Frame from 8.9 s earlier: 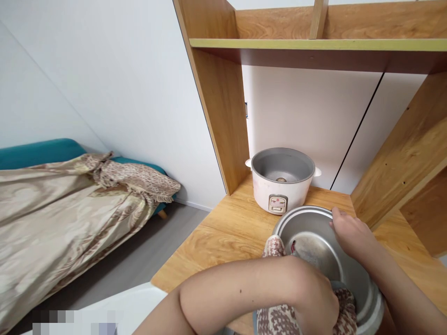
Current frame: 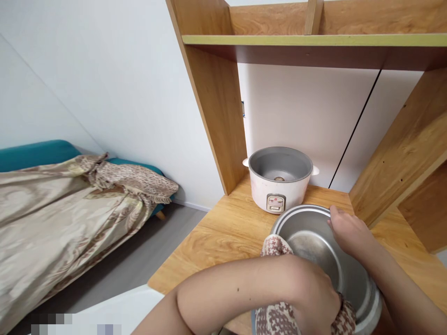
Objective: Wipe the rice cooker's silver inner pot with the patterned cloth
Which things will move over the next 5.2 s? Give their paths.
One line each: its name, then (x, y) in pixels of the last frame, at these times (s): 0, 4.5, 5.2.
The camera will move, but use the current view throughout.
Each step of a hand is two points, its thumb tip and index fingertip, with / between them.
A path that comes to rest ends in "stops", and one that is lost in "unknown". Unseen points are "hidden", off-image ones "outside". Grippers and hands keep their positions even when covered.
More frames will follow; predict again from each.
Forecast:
silver inner pot: (324, 265) (324, 264) (317, 258)

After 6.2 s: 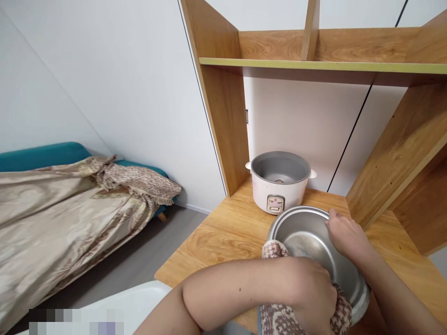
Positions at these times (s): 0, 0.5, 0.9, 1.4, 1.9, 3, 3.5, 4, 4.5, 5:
left hand: outside/(316, 313) outside/(315, 314) outside/(316, 313) outside/(314, 317) (320, 332)/(315, 313) (317, 331)/(311, 318) (317, 331)/(312, 315) (321, 333)/(312, 319) (320, 332)/(310, 320) (322, 329)/(311, 317)

